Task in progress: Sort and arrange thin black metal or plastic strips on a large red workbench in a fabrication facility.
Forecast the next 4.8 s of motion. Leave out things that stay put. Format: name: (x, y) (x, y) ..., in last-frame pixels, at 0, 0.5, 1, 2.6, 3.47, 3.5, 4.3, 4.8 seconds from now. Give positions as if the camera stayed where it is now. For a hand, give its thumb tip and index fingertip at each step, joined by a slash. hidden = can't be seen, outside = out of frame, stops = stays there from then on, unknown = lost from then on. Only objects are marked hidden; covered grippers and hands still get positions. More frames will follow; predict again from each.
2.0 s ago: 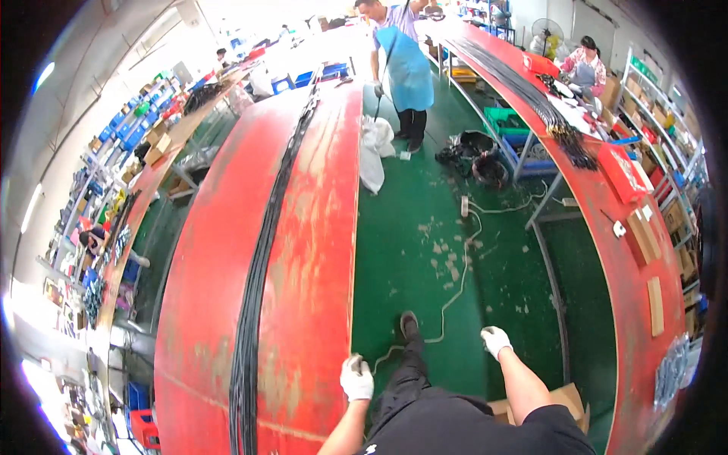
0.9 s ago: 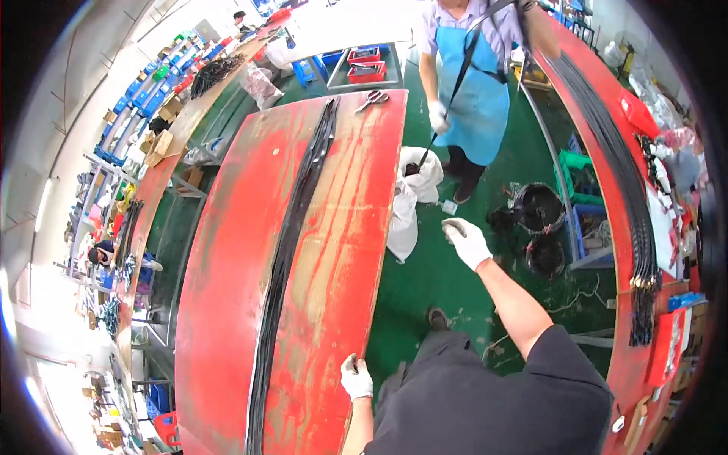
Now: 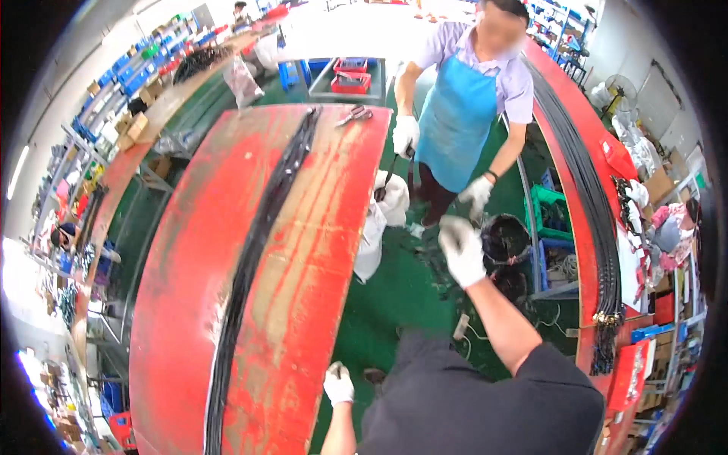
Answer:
long flat black strip: (412, 188) (429, 216) (404, 238) outside hidden hidden hidden hidden
left hand: (343, 368)/(340, 364) (365, 346)/(358, 344) (414, 259)/(415, 257) outside unknown
right hand: (445, 235)/(446, 222) (429, 195)/(424, 198) (410, 216)/(402, 221) outside unknown

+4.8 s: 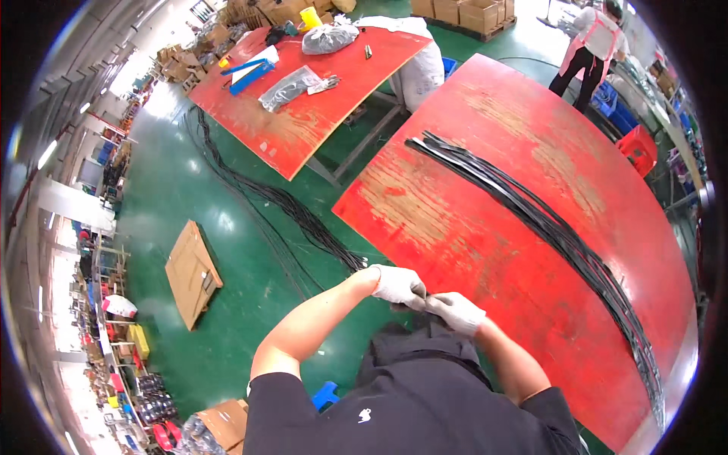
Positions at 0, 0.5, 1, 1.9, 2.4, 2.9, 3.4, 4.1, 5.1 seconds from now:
long flat black strip: (427, 299) (426, 261) (380, 228) (374, 215) (374, 214) (418, 243) (496, 319) (536, 348) (525, 344)
left hand: (421, 309)/(412, 308) (379, 233)/(370, 235) (352, 211)/(348, 215) (359, 204)/(357, 204) (359, 204)/(356, 203) (356, 200)/(356, 201) (353, 199)/(353, 199) (349, 190)/(347, 190) (369, 188)/(366, 191)
right hand: (427, 303)/(427, 312) (421, 251)/(417, 255) (389, 240)/(394, 250) (384, 218)/(387, 228) (384, 219)/(386, 229) (457, 240)/(465, 237) (451, 336)/(454, 340) (434, 386)/(435, 388) (445, 346)/(446, 347)

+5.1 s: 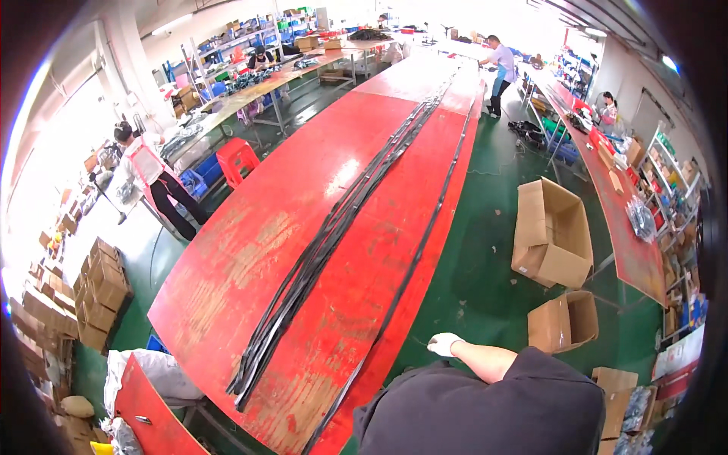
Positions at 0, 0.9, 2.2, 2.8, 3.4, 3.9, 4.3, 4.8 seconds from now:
long flat black strip: (409, 273) (404, 289) (357, 281) (313, 260) (289, 291) hidden hidden hidden
left hand: (290, 445)/(293, 448) outside (212, 425)/(210, 424) (204, 404)/(207, 402) (210, 403)/(212, 403) (248, 376)/(241, 385) (372, 292)/(354, 302) (429, 172)/(421, 173)
right hand: (428, 349)/(429, 347) (439, 359)/(442, 357) (434, 353)/(436, 350) (437, 353)/(439, 350) (457, 346)/(456, 346) (476, 319)/(476, 320) (507, 275)/(506, 280) (523, 229)/(523, 235)

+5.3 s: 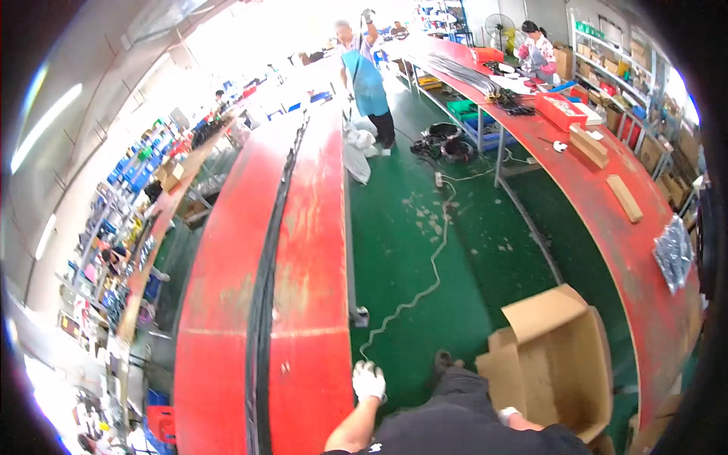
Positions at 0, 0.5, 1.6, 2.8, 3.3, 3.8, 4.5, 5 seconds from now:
long flat black strip: (357, 63) (357, 63) (357, 63) (358, 98) (345, 89) (332, 127) (310, 213) (288, 317)
left hand: (381, 366)/(374, 361) (352, 288)/(346, 287) (335, 177)/(332, 180) (362, 137)/(357, 141) (351, 95)/(354, 98) (333, 122)/(338, 127) (322, 219)/(331, 224) (328, 344)/(340, 344)
right hand: (495, 411)/(500, 408) (459, 241)/(460, 244) (407, 140)/(411, 143) (353, 102)/(356, 107) (336, 77)/(334, 83) (323, 116)/(322, 126) (287, 191)/(290, 199) (230, 275)/(232, 288)

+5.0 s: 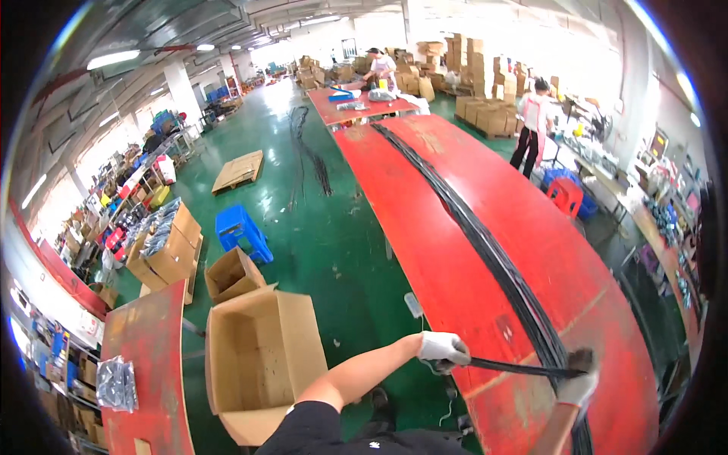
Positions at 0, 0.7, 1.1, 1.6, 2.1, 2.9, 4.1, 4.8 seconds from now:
long flat black strip: (521, 369) (397, 208) (373, 167) (355, 137) (350, 140) stops
left hand: (469, 364)/(459, 371) (390, 225)/(385, 232) (343, 172)/(341, 178) (332, 146)/(329, 151) (335, 132)/(333, 136) (342, 134)/(341, 137) stops
right hand: (597, 359)/(588, 350) (451, 232)/(437, 224) (469, 191)/(459, 189) (420, 145)/(415, 143) (393, 150)/(398, 152) (345, 138)/(345, 143) (347, 140)/(345, 143) (350, 140)/(354, 140)

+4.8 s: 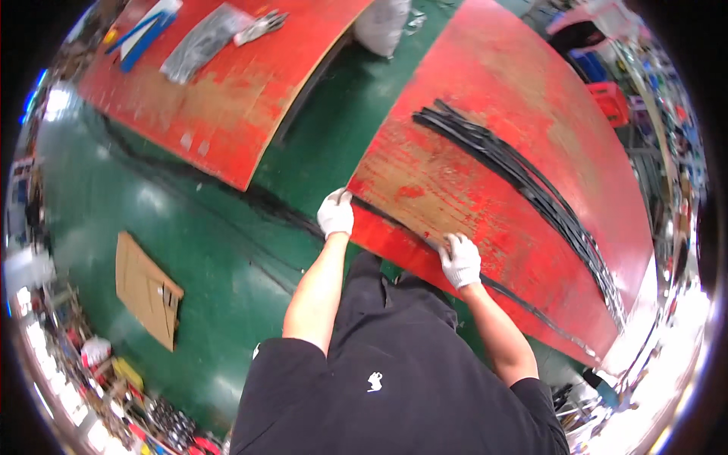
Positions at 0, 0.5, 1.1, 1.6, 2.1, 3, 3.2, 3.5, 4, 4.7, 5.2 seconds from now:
long flat black strip: (432, 243) (511, 298) (521, 301) (521, 301) (529, 307) (521, 298) (532, 290) (582, 245) (562, 211) (533, 184) hidden
left hand: (348, 193)/(343, 190) (337, 184)/(333, 181) (341, 183)/(340, 192) (339, 181)/(338, 191) (347, 173)/(344, 178) (352, 172)/(351, 182) (368, 122)/(368, 122) (421, 60)/(423, 61) (414, 76)/(412, 77) (412, 97)/(407, 99) (416, 167)/(404, 159)
right hand: (441, 247)/(448, 236) (440, 279)/(450, 263) (443, 274)/(456, 255) (440, 271)/(453, 254) (437, 274)/(449, 253) (446, 362)/(442, 361) (456, 335)/(454, 336) (472, 303)/(473, 301) (441, 333)/(439, 334) (443, 347)/(442, 345) (445, 353)/(442, 352)

